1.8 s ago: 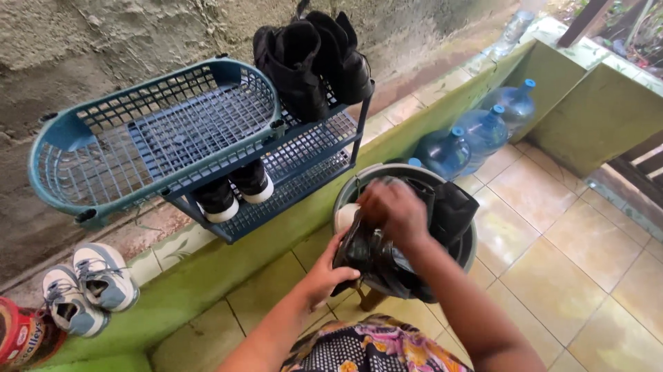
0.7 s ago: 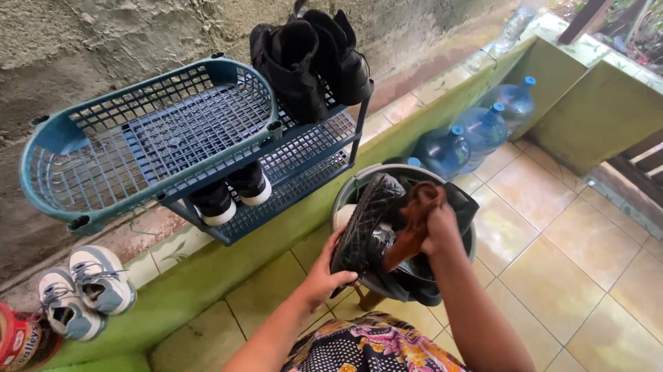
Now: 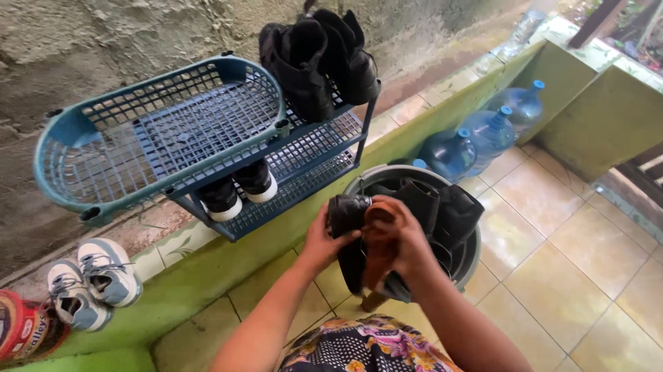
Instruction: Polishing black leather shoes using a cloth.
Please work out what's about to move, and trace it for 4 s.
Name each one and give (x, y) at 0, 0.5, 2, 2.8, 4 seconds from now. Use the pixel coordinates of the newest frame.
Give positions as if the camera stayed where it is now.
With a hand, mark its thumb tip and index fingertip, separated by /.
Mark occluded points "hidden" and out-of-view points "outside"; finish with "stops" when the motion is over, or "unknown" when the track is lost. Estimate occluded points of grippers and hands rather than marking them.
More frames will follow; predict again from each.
brown polishing cloth: (378, 246) (370, 213) (396, 243) (390, 277) (373, 216)
black leather flat shoe: (349, 232) (346, 246) (351, 231) (344, 212) (363, 235)
left hand: (358, 234)/(337, 198) (360, 245)/(348, 209) (352, 242)/(340, 217) (329, 209)/(348, 211) (344, 218)/(365, 218)
right hand: (378, 222)/(381, 203) (369, 192)/(362, 182) (398, 202)/(386, 207) (390, 250)/(386, 226) (380, 224)/(372, 199)

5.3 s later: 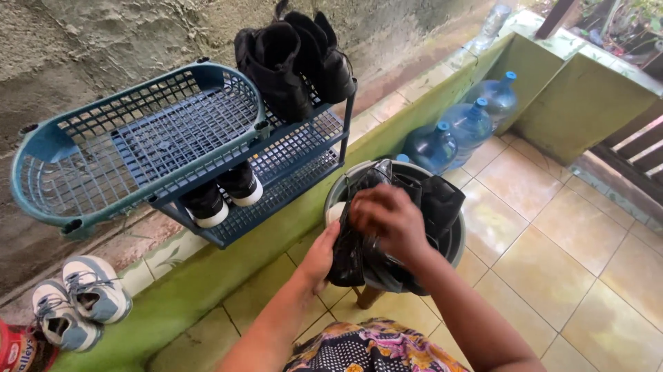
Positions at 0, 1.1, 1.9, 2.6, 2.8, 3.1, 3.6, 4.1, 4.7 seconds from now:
brown polishing cloth: (363, 212) (351, 255) (337, 249) (347, 209) (342, 265) (380, 180) (382, 177) (373, 192) (358, 218)
black leather flat shoe: (352, 236) (350, 212) (352, 214) (344, 244) (351, 217) (349, 226) (350, 223) (342, 219) (342, 216)
left hand: (335, 224)/(353, 216) (325, 222)/(345, 217) (323, 223)/(345, 224) (331, 228)/(344, 218) (319, 224)/(343, 219) (344, 231)/(347, 214) (349, 248)/(339, 210) (325, 226)/(347, 222) (327, 224)/(339, 208)
right hand: (363, 229)/(354, 213) (353, 272)/(334, 258) (353, 261)/(328, 242) (369, 221)/(357, 201) (357, 280)/(332, 261) (390, 192)/(380, 164) (376, 194)/(376, 185) (380, 205)/(384, 182) (361, 235)/(359, 197)

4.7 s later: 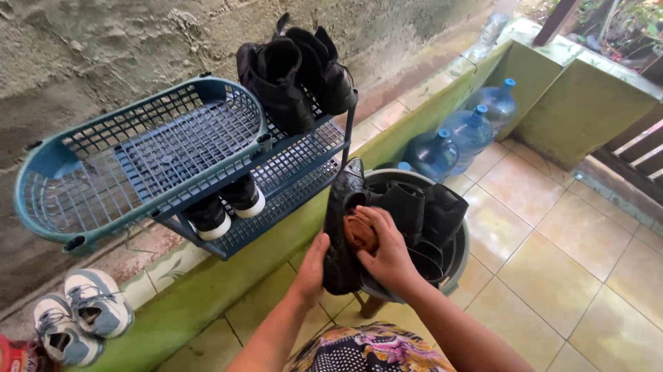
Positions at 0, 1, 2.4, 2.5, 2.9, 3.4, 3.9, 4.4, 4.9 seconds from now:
brown polishing cloth: (358, 230) (356, 223) (354, 212) (351, 224) (358, 214) (352, 221) (345, 229) (348, 240) (343, 239)
black leather flat shoe: (342, 227) (344, 222) (344, 232) (342, 233) (351, 225) (347, 239) (333, 227) (333, 226) (328, 224)
left hand: (328, 236)/(339, 219) (322, 232)/(349, 228) (326, 239)/(344, 230) (325, 241)/(341, 227) (340, 242)/(341, 216) (337, 249)/(339, 228) (323, 244)/(334, 230) (321, 242)/(334, 228) (318, 245)/(320, 221)
right hand: (361, 248)/(359, 209) (361, 254)/(348, 233) (350, 232)/(348, 211) (354, 250)/(346, 227) (364, 223)/(362, 194) (359, 231)/(355, 219) (354, 259)/(339, 251) (355, 278)/(332, 248) (342, 275)/(333, 259)

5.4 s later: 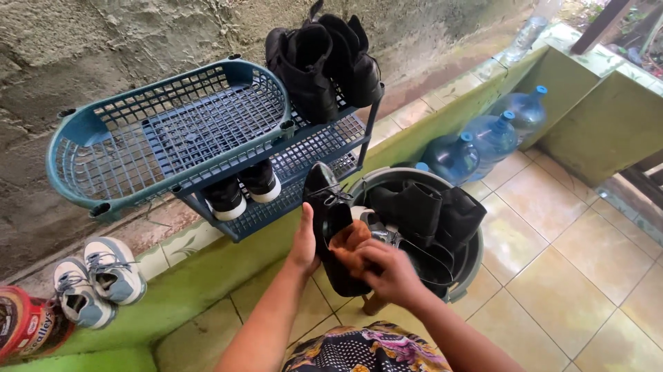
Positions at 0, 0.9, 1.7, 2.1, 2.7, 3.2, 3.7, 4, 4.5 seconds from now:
brown polishing cloth: (350, 244) (332, 210) (379, 187) (388, 206) (353, 195) (333, 224) (338, 215) (379, 197) (380, 207)
black leather flat shoe: (334, 227) (349, 269) (338, 255) (340, 262) (337, 265) (338, 274) (343, 275) (341, 255) (342, 248)
left hand: (304, 204)/(335, 205) (318, 216)/(343, 209) (329, 230)/(339, 215) (318, 224)/(346, 232) (320, 214)/(351, 223) (325, 225)/(347, 223) (329, 237)/(348, 235) (342, 244)/(347, 220) (342, 247)/(348, 219)
right hand: (363, 272)/(357, 258) (340, 241)/(332, 206) (378, 195)/(372, 178) (392, 200)/(384, 187) (359, 222)/(363, 210) (348, 236)/(335, 218) (356, 230)/(343, 223) (394, 214)/(384, 203) (380, 231)/(381, 213)

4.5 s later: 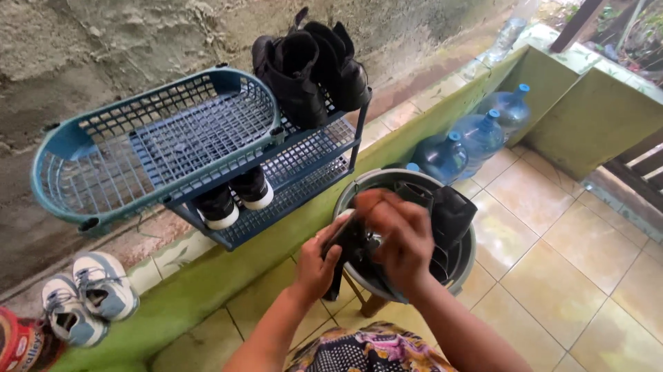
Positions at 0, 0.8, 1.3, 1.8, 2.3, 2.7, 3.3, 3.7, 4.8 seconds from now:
brown polishing cloth: (375, 207) (389, 230) (356, 226) (335, 245) (350, 216) (355, 224) (372, 215) (367, 228) (300, 233)
black leather flat shoe: (340, 250) (354, 230) (343, 240) (358, 215) (309, 261) (303, 236) (329, 211) (307, 206) (291, 196)
left hand: (340, 248)/(344, 221) (318, 248)/(334, 208) (334, 229)/(347, 225) (325, 240)/(337, 228) (281, 262)/(299, 271) (226, 249)/(261, 248) (264, 237)/(283, 236) (262, 243)/(277, 241) (224, 278)/(239, 272)
right hand: (377, 230)/(376, 212) (374, 227)/(376, 198) (361, 255)/(360, 224) (348, 263)/(332, 237) (355, 229)/(355, 217) (352, 233)/(361, 232) (367, 219)/(379, 222) (337, 207)/(348, 205) (286, 202)/(293, 207)

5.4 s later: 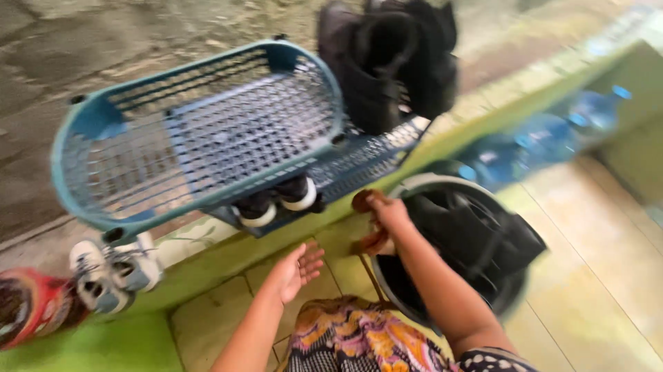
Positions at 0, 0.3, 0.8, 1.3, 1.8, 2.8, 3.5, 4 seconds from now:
brown polishing cloth: (369, 219) (491, 261) (447, 264) (467, 248) (490, 257) hidden (372, 299) hidden
black leather flat shoe: (454, 294) (454, 294) (430, 277) (435, 266) (374, 262) (363, 284) (354, 291) (370, 295)
left hand: (302, 247)/(315, 247) (358, 238)/(370, 238) (383, 257)/(393, 258) (415, 287)/(416, 253) (344, 232)/(388, 228) (341, 245)/(371, 254) (337, 249)/(368, 258) (351, 253)/(385, 260)
right hand: (370, 198)/(369, 201) (492, 232)/(498, 234) (455, 272)/(453, 267) (466, 264)/(469, 255) (482, 259)/(484, 242) (374, 307)/(375, 273) (376, 344)/(367, 311) (377, 298)/(381, 287)

